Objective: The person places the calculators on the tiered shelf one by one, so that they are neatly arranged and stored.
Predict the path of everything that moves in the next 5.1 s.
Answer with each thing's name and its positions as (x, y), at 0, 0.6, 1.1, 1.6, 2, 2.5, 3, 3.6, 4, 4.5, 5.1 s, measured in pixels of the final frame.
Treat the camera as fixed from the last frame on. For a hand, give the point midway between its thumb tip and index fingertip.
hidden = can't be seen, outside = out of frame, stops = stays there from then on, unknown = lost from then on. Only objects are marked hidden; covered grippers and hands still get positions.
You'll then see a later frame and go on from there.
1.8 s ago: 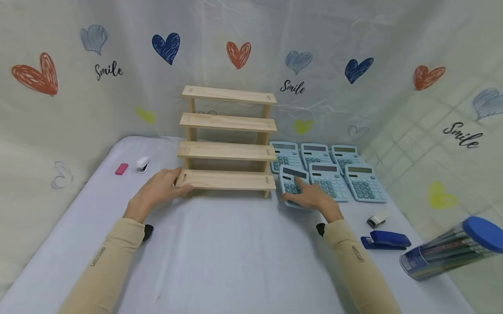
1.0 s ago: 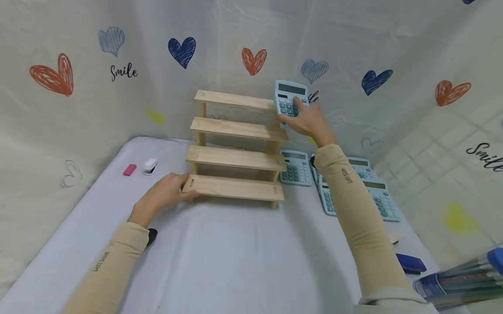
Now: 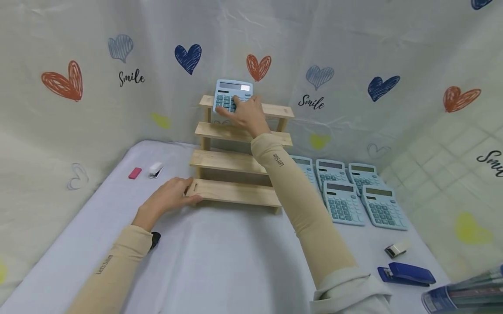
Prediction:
light blue calculator: (343, 203) (343, 203) (343, 203) (345, 204) (344, 205) (337, 180) (319, 133) (291, 106) (277, 102) (267, 100) (268, 101)
right hand: (232, 100) (277, 116) (341, 179) (342, 202) (342, 206) (338, 183) (320, 136) (292, 110) (278, 105) (271, 103) (336, 143)

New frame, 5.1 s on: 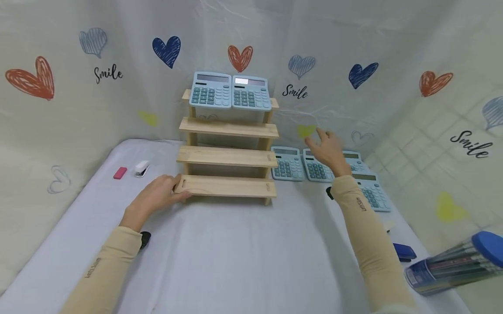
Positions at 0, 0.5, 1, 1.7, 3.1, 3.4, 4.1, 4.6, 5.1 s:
light blue calculator: (371, 192) (366, 188) (362, 187) (325, 146) (250, 126) (237, 126) (210, 121) stops
right hand: (320, 132) (368, 180) (367, 187) (328, 148) (252, 127) (240, 128) (216, 128) (239, 135) (294, 141)

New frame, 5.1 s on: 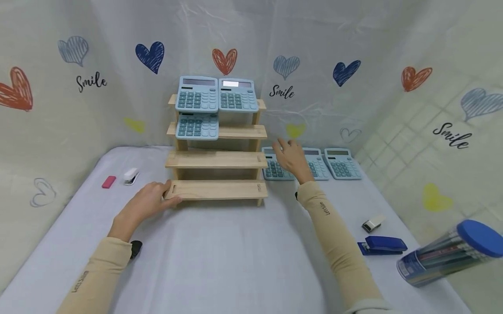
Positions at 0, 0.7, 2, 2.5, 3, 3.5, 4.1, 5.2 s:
light blue calculator: (277, 165) (277, 162) (276, 142) (246, 136) (239, 128) stops
right hand: (283, 141) (274, 163) (279, 145) (249, 142) (241, 132) (241, 131) (261, 133) (310, 168)

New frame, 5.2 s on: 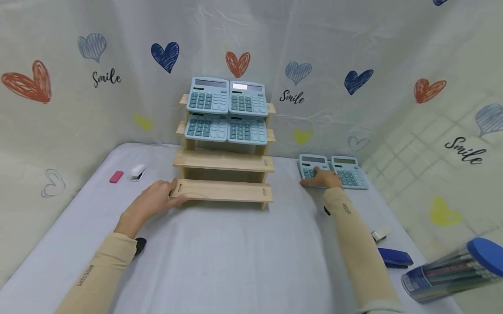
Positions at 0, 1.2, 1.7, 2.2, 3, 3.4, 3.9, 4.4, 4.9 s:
light blue calculator: (315, 171) (295, 167) (266, 171) (240, 165) (206, 159) stops
right hand: (316, 174) (300, 176) (274, 181) (248, 172) (213, 165) (211, 162) (260, 173) (334, 165) (346, 170)

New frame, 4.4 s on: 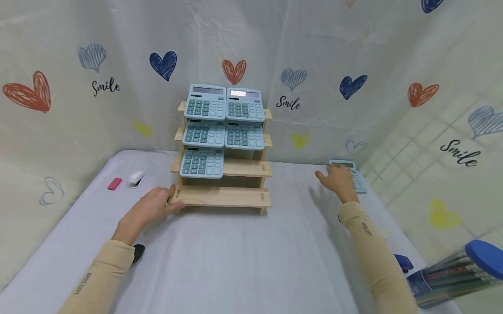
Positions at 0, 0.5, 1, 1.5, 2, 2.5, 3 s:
light blue calculator: (349, 175) (344, 173) (343, 173) (332, 176) (315, 177) (292, 173) (257, 182)
right hand: (331, 169) (344, 173) (346, 179) (337, 181) (323, 181) (302, 182) (270, 190)

